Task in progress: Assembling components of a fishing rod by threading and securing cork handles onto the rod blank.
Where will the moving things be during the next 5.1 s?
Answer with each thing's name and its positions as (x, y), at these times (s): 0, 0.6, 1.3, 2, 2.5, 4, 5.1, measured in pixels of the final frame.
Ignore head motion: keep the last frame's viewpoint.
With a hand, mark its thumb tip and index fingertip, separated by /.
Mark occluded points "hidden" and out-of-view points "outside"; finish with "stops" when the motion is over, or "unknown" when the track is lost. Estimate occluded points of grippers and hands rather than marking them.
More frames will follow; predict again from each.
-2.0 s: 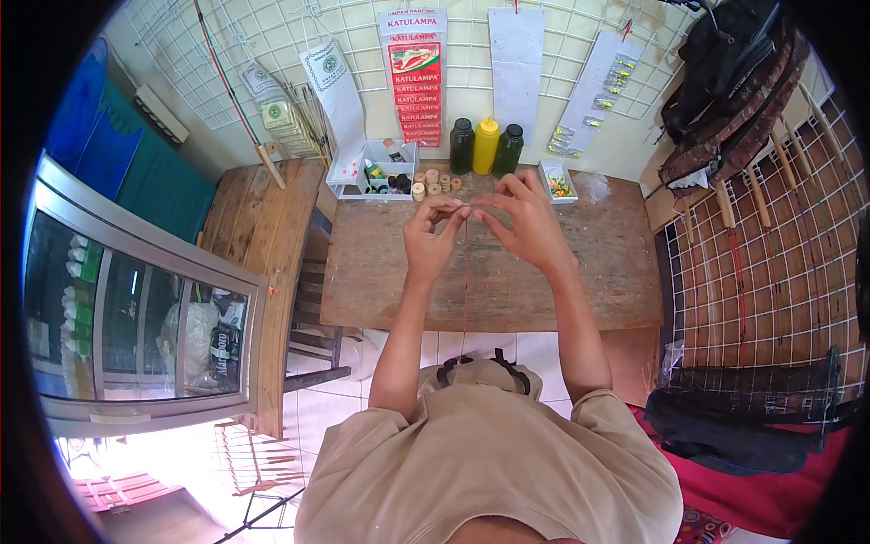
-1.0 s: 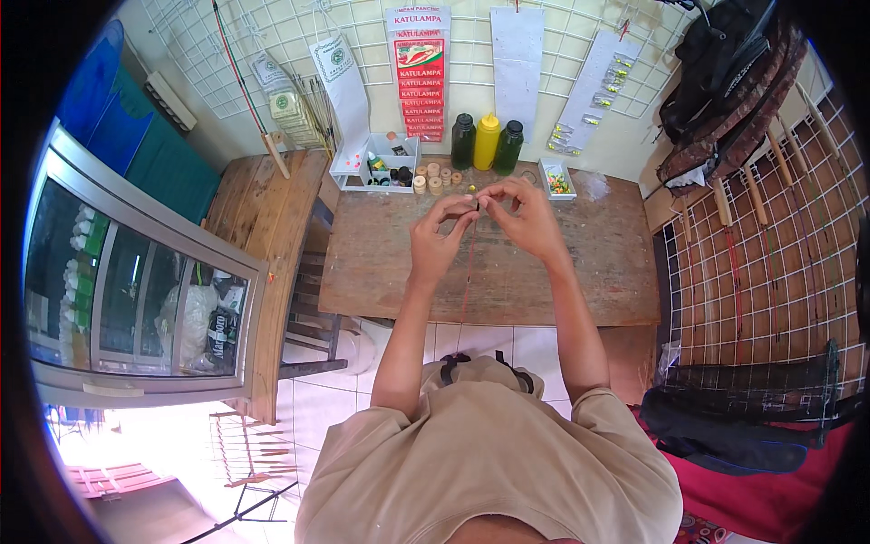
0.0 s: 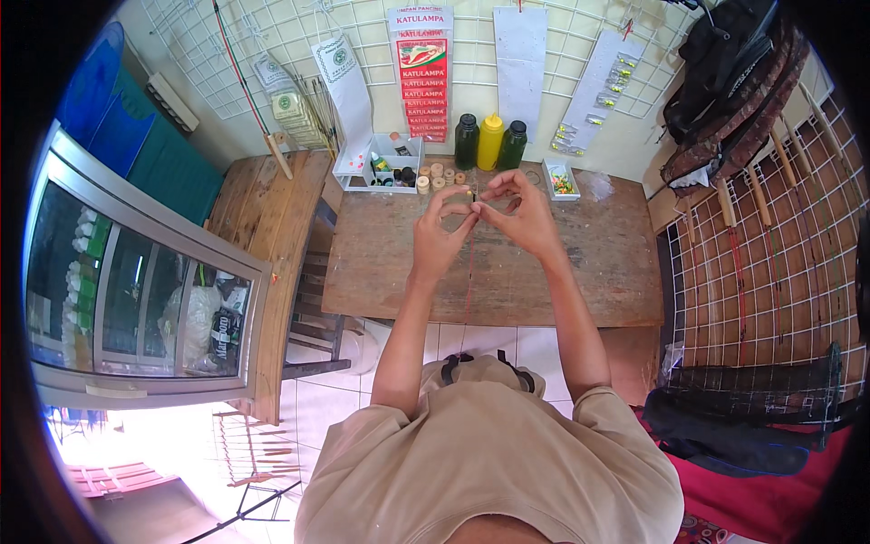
thin red fishing rod with yellow tip: (470, 279) (464, 272) (456, 274) (449, 276) (467, 288) (449, 272) (446, 269)
left hand: (475, 214)/(463, 189) (471, 213)/(459, 191) (457, 214)/(443, 194) (443, 215)/(438, 206) (454, 234)/(449, 210) (449, 198)/(448, 197) (437, 202)/(434, 194)
right hand: (478, 203)/(485, 183) (487, 197)/(487, 196) (481, 227)/(484, 225) (497, 216)/(501, 217) (481, 225)/(492, 226) (460, 196)/(455, 184) (453, 192)/(455, 189)

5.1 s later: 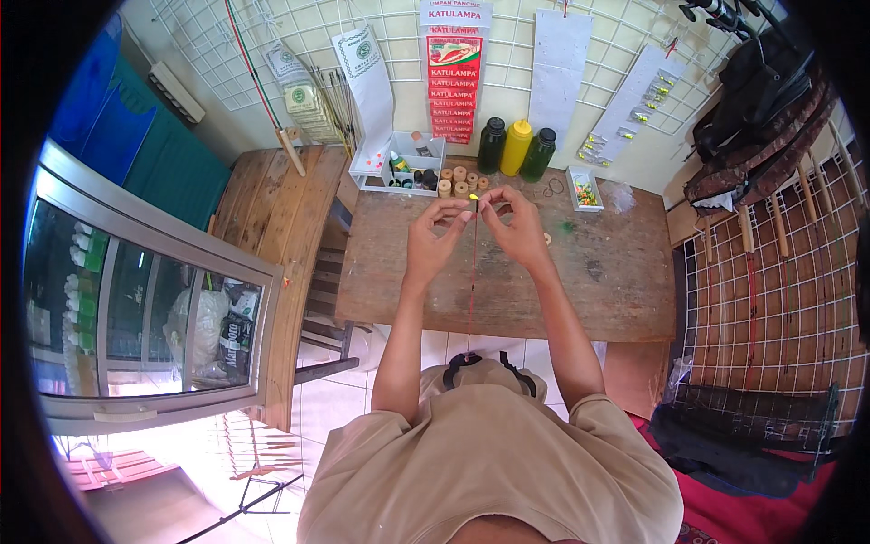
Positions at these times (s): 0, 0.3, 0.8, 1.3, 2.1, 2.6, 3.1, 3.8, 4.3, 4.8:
thin red fishing rod with yellow tip: (473, 286) (473, 287) (472, 288) (461, 279) (457, 277) (474, 287) (480, 289) (481, 285) (487, 293) (496, 287)
left hand: (467, 216)/(464, 206) (475, 232)/(474, 225) (473, 212)/(467, 203) (451, 195)/(450, 186) (441, 190)/(442, 178) (468, 218)/(459, 190) (482, 266)/(483, 260) (483, 261)/(484, 254) (489, 256)/(490, 251) (499, 230)/(499, 222)
right hand: (484, 205)/(485, 201) (486, 204)/(488, 200) (482, 208)/(484, 203) (486, 226)/(487, 221) (497, 248)/(496, 244) (505, 254)/(502, 248) (516, 260)/(513, 249) (509, 268)/(506, 255) (509, 262)/(512, 246) (527, 235)/(533, 216)

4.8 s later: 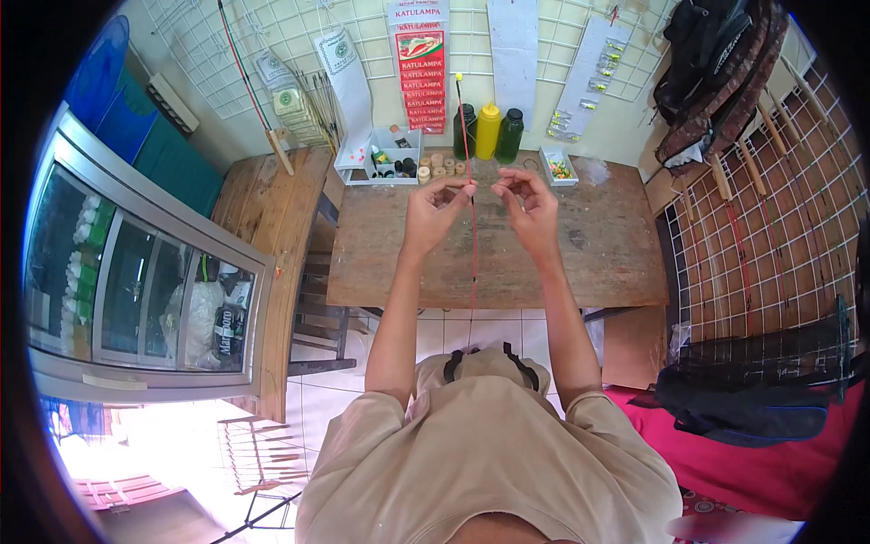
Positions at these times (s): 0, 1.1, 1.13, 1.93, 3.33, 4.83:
thin red fishing rod with yellow tip: (474, 248) (480, 158) (480, 157) (483, 146) (476, 155) (468, 161)
left hand: (471, 192)/(471, 186) (478, 122)/(478, 118) (478, 121)/(478, 116) (481, 116)/(481, 111) (471, 121)/(471, 110) (462, 127)/(456, 110)
right hand: (497, 193)/(500, 174) (500, 114)/(502, 85) (500, 113)/(502, 83) (494, 111)/(497, 75) (487, 110)/(492, 80) (474, 143)/(474, 131)

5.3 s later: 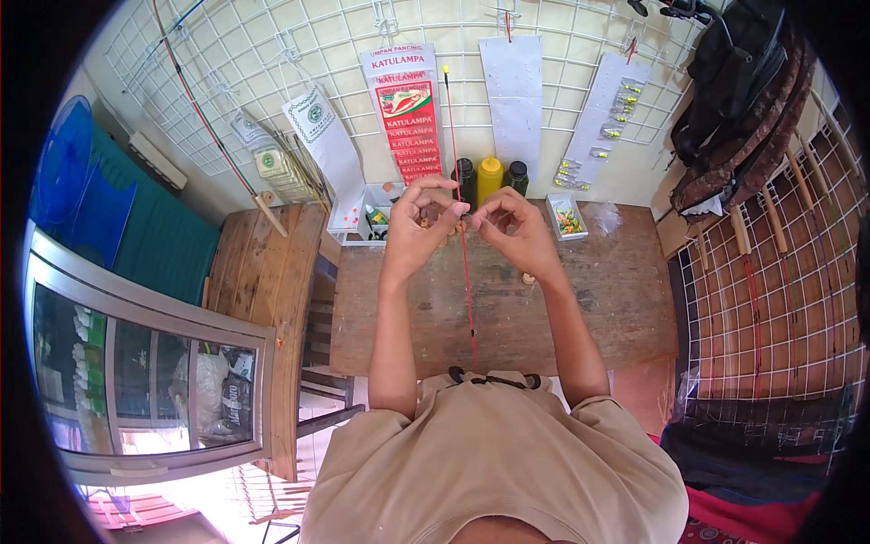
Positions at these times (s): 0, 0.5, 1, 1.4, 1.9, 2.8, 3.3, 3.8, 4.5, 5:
left hand: (461, 210)/(452, 185) (464, 208)/(455, 177) (463, 208)/(460, 187) (461, 206)/(457, 186) (464, 209)/(456, 182) (469, 215)/(451, 171) (468, 210)/(453, 173) (468, 210)/(454, 181) (468, 209)/(460, 192) (463, 217)/(464, 205)
right hand: (477, 226)/(480, 220) (499, 212)/(509, 218) (482, 209)/(482, 195) (483, 207)/(482, 199) (476, 206)/(473, 201) (486, 208)/(477, 192) (492, 218)/(482, 207) stops

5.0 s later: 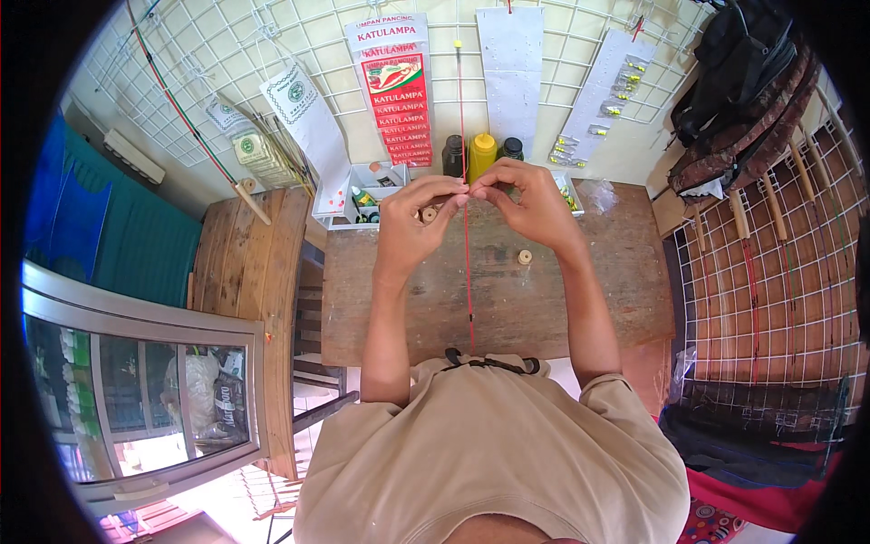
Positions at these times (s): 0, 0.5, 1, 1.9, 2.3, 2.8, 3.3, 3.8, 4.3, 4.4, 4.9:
left hand: (458, 198)/(459, 186) (459, 205)/(455, 197) (464, 202)/(455, 196) (463, 199)/(455, 193) (461, 199)/(459, 188) (463, 198)/(461, 186) (451, 203)/(448, 196) (448, 201)/(442, 197) (455, 201)/(450, 198) (454, 201)/(449, 200) (477, 227)/(456, 195)
right hand: (486, 194)/(478, 188) (481, 194)/(473, 187) (482, 190)/(475, 180) (489, 190)/(482, 178) (484, 189)/(480, 181) (476, 189)/(471, 179) (480, 190)/(474, 176) (486, 180)/(484, 170) (489, 175)/(488, 163) stops

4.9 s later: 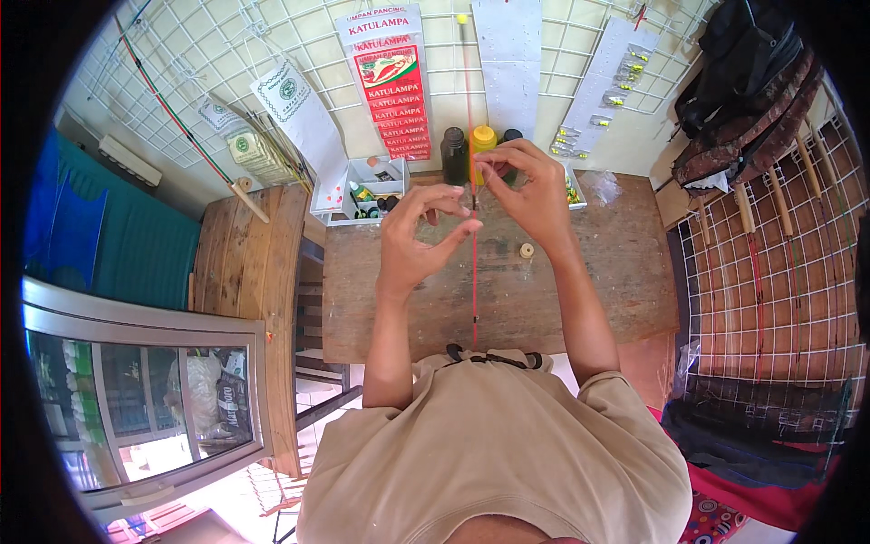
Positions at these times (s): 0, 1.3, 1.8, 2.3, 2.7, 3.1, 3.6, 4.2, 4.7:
thin red fishing rod with yellow tip: (474, 242) (459, 245) (459, 246) (454, 239) (473, 220) (454, 222) (440, 218) (453, 220) (440, 210)
left hand: (476, 223)/(454, 190) (447, 197)/(424, 191) (447, 184)/(423, 178) (444, 136)/(412, 136) (466, 222)/(454, 193) (462, 246)/(457, 234) (427, 145)/(422, 132) (457, 247)/(453, 239) (437, 203)/(436, 196)
right hand: (485, 169)/(482, 156) (466, 227)/(466, 221) (463, 238)/(461, 229) (457, 262)/(453, 257) (468, 230)/(466, 218) (460, 234)/(463, 208) (453, 281)/(444, 272) (449, 204)/(441, 188) (448, 267)/(443, 247)

